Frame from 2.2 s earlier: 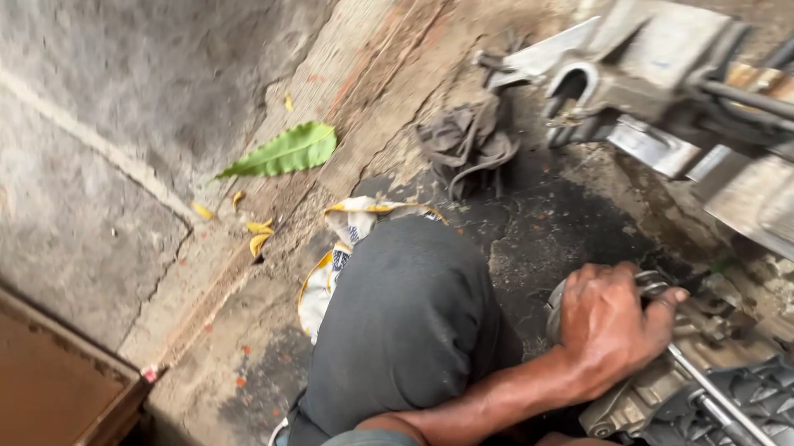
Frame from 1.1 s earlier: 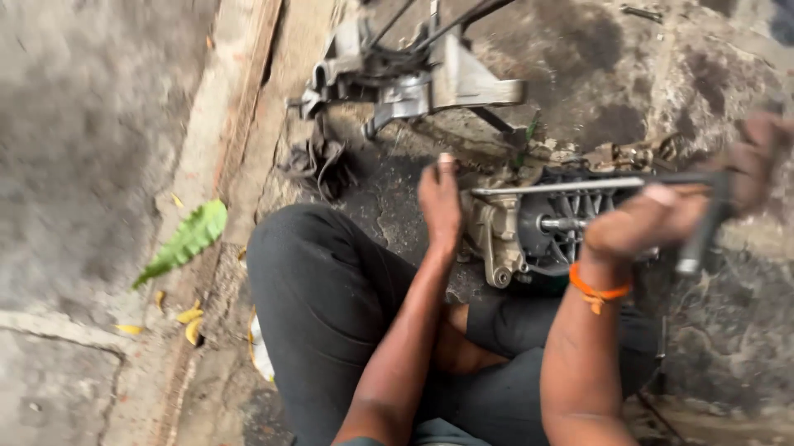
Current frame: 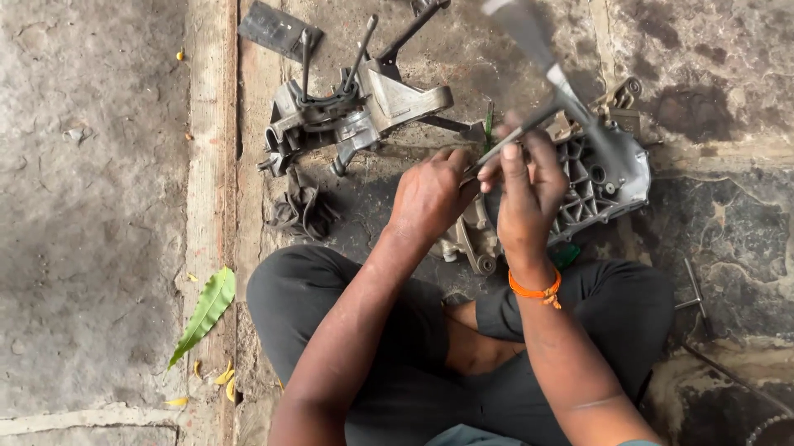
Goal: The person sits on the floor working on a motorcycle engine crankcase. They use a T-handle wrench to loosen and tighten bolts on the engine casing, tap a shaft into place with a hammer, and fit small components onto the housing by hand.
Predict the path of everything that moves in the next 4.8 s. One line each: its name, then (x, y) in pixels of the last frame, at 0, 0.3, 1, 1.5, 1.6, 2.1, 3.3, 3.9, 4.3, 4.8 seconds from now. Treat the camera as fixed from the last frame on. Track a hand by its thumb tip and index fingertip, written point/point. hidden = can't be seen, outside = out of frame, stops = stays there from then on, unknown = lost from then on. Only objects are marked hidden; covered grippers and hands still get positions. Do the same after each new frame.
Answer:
T-handle socket wrench: (527, 126) (511, 131) (524, 134) (511, 133) (500, 135) (501, 131) (499, 125) (490, 123) (494, 123) (498, 127)
left hand: (476, 183)/(464, 157) (464, 178)/(465, 155) (461, 176)/(454, 171) (451, 178)/(448, 169) (459, 175)/(443, 170) (445, 173)/(444, 160) (457, 166)/(459, 147) (453, 165)/(452, 151) (464, 169)/(453, 137) (467, 169)/(447, 150)
right hand: (521, 148)/(517, 118) (513, 145)/(496, 131) (511, 149)/(518, 119) (511, 149)/(521, 119) (509, 152)/(517, 118) (511, 146)/(513, 120) (484, 152)/(486, 129) (482, 150)/(486, 125) (485, 154)/(493, 126) (489, 152)/(499, 121)

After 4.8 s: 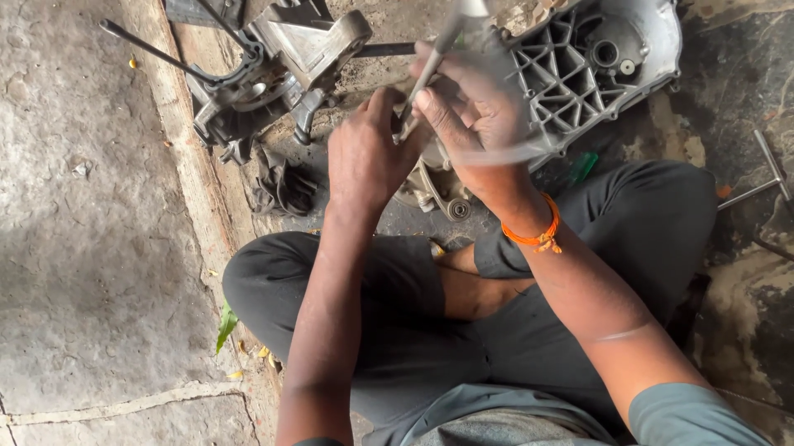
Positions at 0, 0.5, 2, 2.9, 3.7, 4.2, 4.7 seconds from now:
T-handle socket wrench: (437, 56) (444, 56) (610, 46) (571, 60) (460, 137) (441, 105) (458, 104)
left hand: (424, 118)/(395, 100) (414, 124)/(396, 117) (383, 129)/(384, 81) (392, 138)/(388, 125) (390, 141)/(398, 116) (420, 168)/(412, 160) (409, 172)/(412, 161)
right hand: (420, 100)/(421, 55) (422, 101)/(424, 51) (612, 30)/(593, 28) (563, 45)/(547, 40) (446, 137)/(429, 122) (409, 118)/(391, 86) (430, 160)/(441, 113)

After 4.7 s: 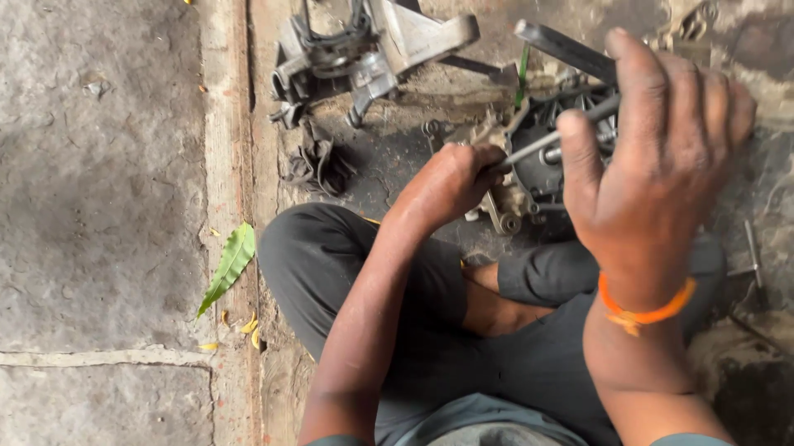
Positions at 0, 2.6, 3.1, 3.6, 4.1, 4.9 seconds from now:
T-handle socket wrench: (564, 130) (542, 69) (698, 114) (592, 167) (588, 162) (383, 175)
right hand: (616, 168)/(628, 130) (511, 202)/(510, 188) (584, 208)/(553, 178) (511, 213)/(520, 186) (547, 200)/(531, 163) (431, 240)/(429, 238)

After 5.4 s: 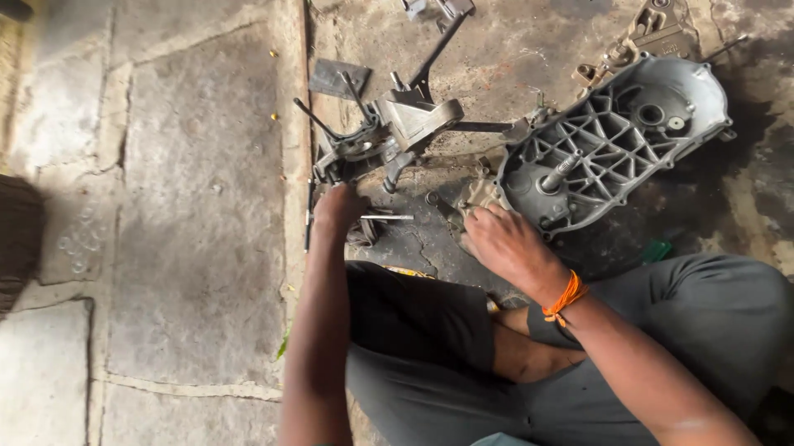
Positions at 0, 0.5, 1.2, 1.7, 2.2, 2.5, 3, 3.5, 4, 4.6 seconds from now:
T-handle socket wrench: (354, 217) (334, 212) stops
left hand: (368, 203)/(360, 207) (416, 211)/(400, 212) (456, 203)/(449, 201) (459, 209)/(450, 194) (455, 210)/(456, 203) (458, 207)/(455, 199) (460, 203)/(457, 192) (456, 210)/(459, 199) (461, 209)/(460, 199) (456, 211)/(464, 206)
right hand: (465, 238)/(475, 226) (463, 234)/(463, 231) (454, 245)/(456, 235) stops

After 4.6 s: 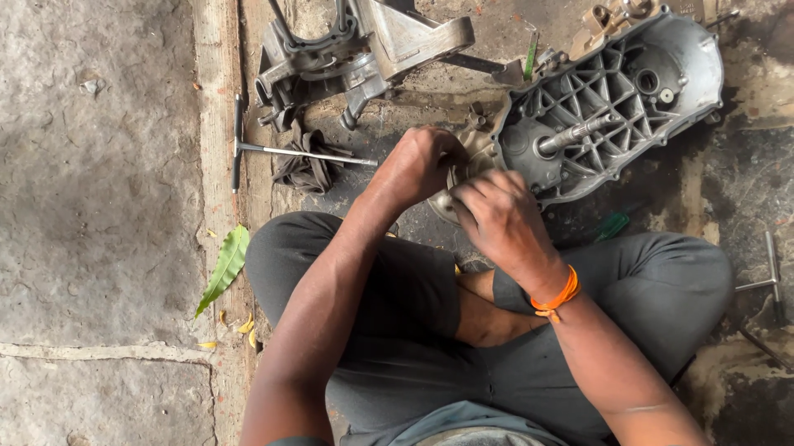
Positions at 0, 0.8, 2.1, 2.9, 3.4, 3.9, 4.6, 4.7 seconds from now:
steel bolt: hidden hidden (467, 191) (486, 183) (485, 183) (457, 191) hidden hidden
left hand: (453, 164)/(463, 158) (459, 158)/(458, 143) (448, 161)/(457, 156) (454, 161)/(454, 156) (449, 160)/(449, 157) (459, 161)/(448, 142) (459, 155)/(444, 149) (459, 155)/(451, 151)
right hand: (457, 206)/(458, 195) (454, 206)/(457, 195) (474, 193)/(475, 184) (496, 175)/(492, 161) (494, 176)/(491, 161) (467, 191)/(464, 182) (464, 205)/(455, 187) (455, 203)/(455, 188)

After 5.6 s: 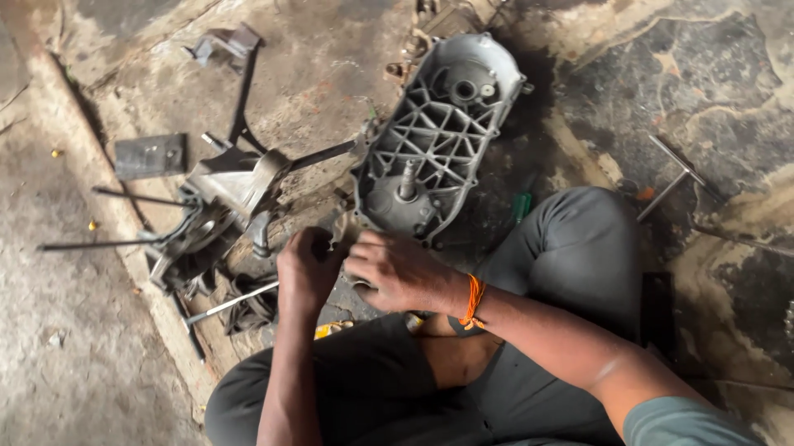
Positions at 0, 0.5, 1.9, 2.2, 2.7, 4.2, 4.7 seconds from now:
left hand: (345, 245)/(328, 245) (341, 254)/(338, 246) (339, 244)/(326, 240) (338, 244)/(324, 241) (336, 240)/(324, 229) (332, 240)/(312, 241) (333, 240)/(312, 246)
right hand: (358, 289)/(364, 274) (363, 291)/(368, 278) (356, 286)/(353, 270) (350, 291)/(356, 270) (352, 283)/(348, 269) (341, 289)/(349, 271) (339, 288)/(356, 271)

